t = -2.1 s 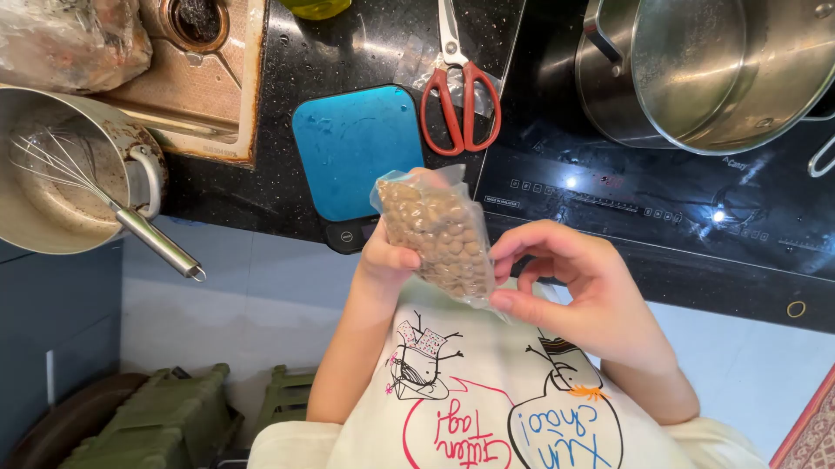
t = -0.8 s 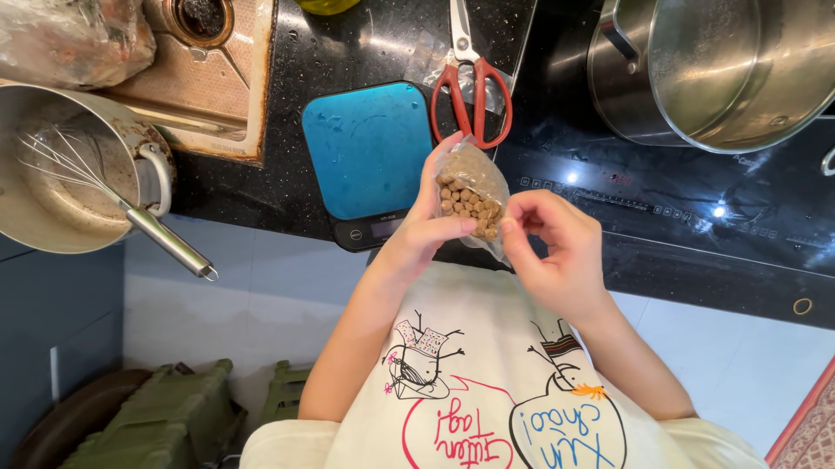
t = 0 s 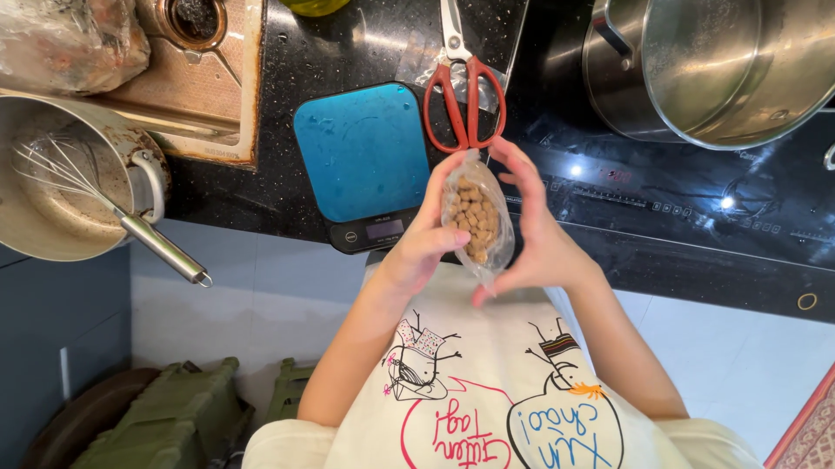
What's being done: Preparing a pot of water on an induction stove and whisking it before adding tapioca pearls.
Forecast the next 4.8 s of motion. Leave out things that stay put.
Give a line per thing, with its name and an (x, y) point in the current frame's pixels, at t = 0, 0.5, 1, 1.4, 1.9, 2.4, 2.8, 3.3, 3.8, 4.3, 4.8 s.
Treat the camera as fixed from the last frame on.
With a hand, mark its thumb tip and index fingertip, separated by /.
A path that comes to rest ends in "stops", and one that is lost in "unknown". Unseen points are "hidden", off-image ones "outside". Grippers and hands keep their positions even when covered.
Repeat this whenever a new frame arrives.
clear bag of tapioca pearls: (475, 218) (544, 298) (589, 399) (591, 401) (526, 256) (497, 232) (449, 169) (441, 8) outside outside outside
left hand: (460, 238)/(464, 154) (446, 352)/(465, 200) (410, 323)/(440, 192) (428, 317)/(470, 202) (513, 357)/(499, 197) (501, 282)/(494, 181) (463, 219)/(417, 112) (441, 104)/(395, 25) (444, 64)/(378, 12) (447, 55)/(401, 5) (443, 49)/outside
right hand: (481, 310)/(511, 160) (489, 329)/(550, 235) (590, 434)/(615, 408) (610, 432)/(611, 379) (471, 308)/(536, 195) (463, 282)/(510, 157) (419, 219)/(477, 107) (396, 63)/outside outside outside outside

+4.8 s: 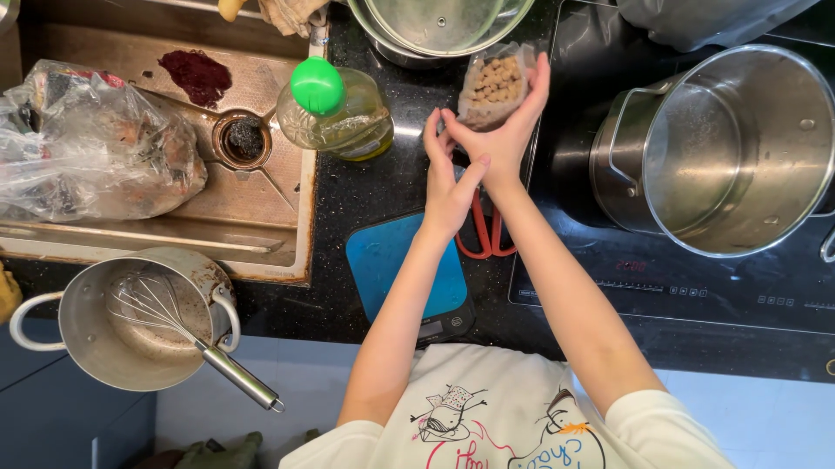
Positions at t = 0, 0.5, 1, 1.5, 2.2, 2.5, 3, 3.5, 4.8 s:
clear bag of tapioca pearls: (496, 87) (496, 79) (493, 80) (515, 78) stops
left hand: (485, 159)/(436, 111) (483, 150)/(425, 97) (479, 147)/(421, 97) (508, 236)/(462, 177) (567, 288)/(559, 255) (586, 289)/(582, 262) (567, 215)/(564, 185) (601, 171)/(565, 114) (613, 201)/(580, 149)
right hand: (445, 115)/(545, 58) (438, 105)/(542, 51) (440, 116)/(548, 51) (493, 264)/(537, 216) (622, 315)/(642, 293) (666, 323)/(686, 307) (826, 264)/outside (822, 227)/(794, 191) (809, 227)/(828, 198)

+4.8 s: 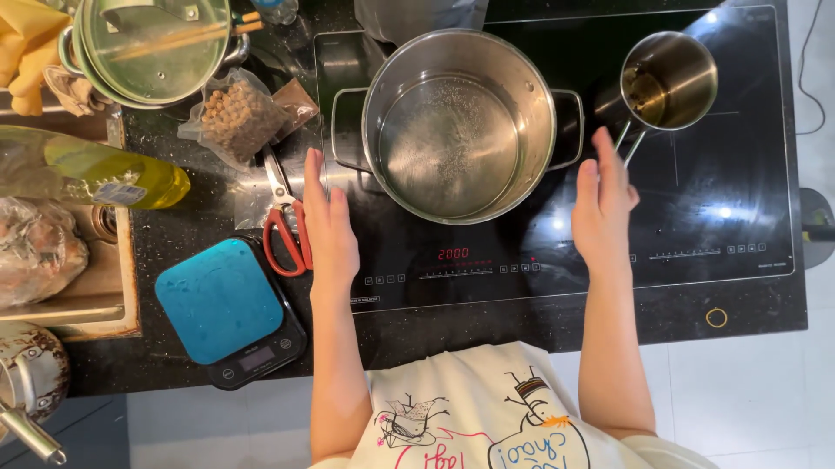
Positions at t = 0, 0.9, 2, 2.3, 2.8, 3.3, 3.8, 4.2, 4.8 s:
left hand: (337, 188)/(311, 151) (352, 190)/(315, 150) (341, 193)/(303, 152) (347, 265)/(309, 231) (345, 275)/(305, 247) (348, 272)/(311, 240) (347, 266)/(310, 232) stops
right hand: (589, 166)/(601, 133) (581, 171)/(597, 134) (553, 184)/(592, 131) (546, 220)/(571, 168) (544, 264)/(546, 222) stops

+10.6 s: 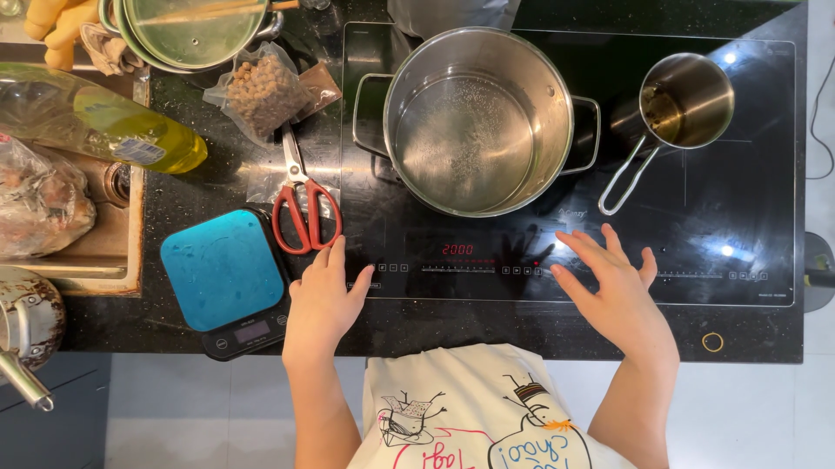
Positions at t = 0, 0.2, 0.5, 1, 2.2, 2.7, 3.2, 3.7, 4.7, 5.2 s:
left hand: (368, 270)/(337, 239) (368, 270)/(336, 239) (369, 270)/(336, 237) (464, 289)/(435, 258) (387, 213)/(355, 176) (413, 225)/(381, 190) (436, 267)/(414, 233) (416, 278)/(403, 246) (410, 266)/(396, 239) (407, 263)/(390, 238)
right hand: (553, 274)/(558, 240) (554, 274)/(558, 239) (556, 277)/(560, 241) (649, 286)/(656, 244) (544, 279)/(550, 244) (587, 287)/(593, 252) (585, 285)/(589, 247) (553, 315)/(558, 278) (575, 296)/(578, 260) (572, 290)/(573, 253)

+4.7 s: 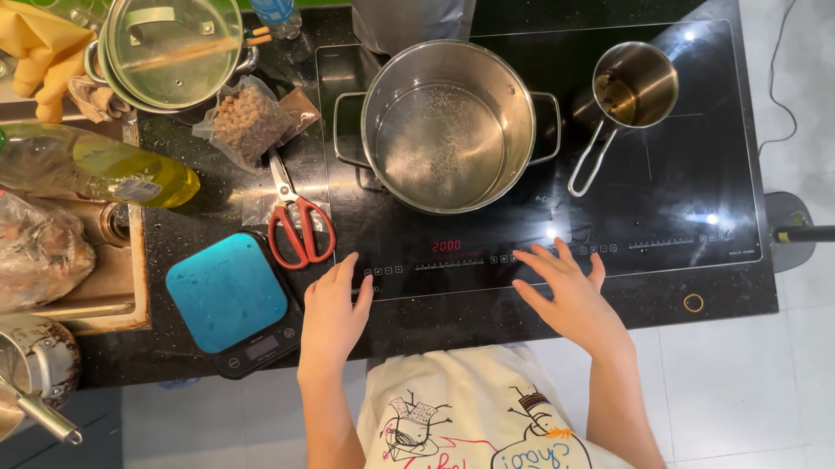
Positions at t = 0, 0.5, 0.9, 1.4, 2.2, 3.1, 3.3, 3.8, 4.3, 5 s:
steel whisk: (18, 395) (18, 395) (18, 395) (18, 395) (18, 395) (395, 68) (422, 151) (546, 203) (493, 167) (498, 177)
left hand: (367, 277)/(354, 255) (364, 275)/(348, 254) (363, 275)/(348, 253) (360, 275)/(344, 254) (379, 255)/(369, 234) (353, 278)/(340, 260) (352, 277)/(338, 258) (362, 278)/(350, 256) (368, 280)/(357, 255) (355, 275)/(344, 251)
right hand: (518, 289)/(518, 256) (515, 284)/(514, 251) (516, 283)/(516, 251) (512, 280)/(512, 249) (463, 289)/(449, 260) (404, 129)/(402, 104) (457, 220)/(463, 199) (625, 288)/(634, 267) (540, 199)/(544, 184) (553, 198)/(555, 189)

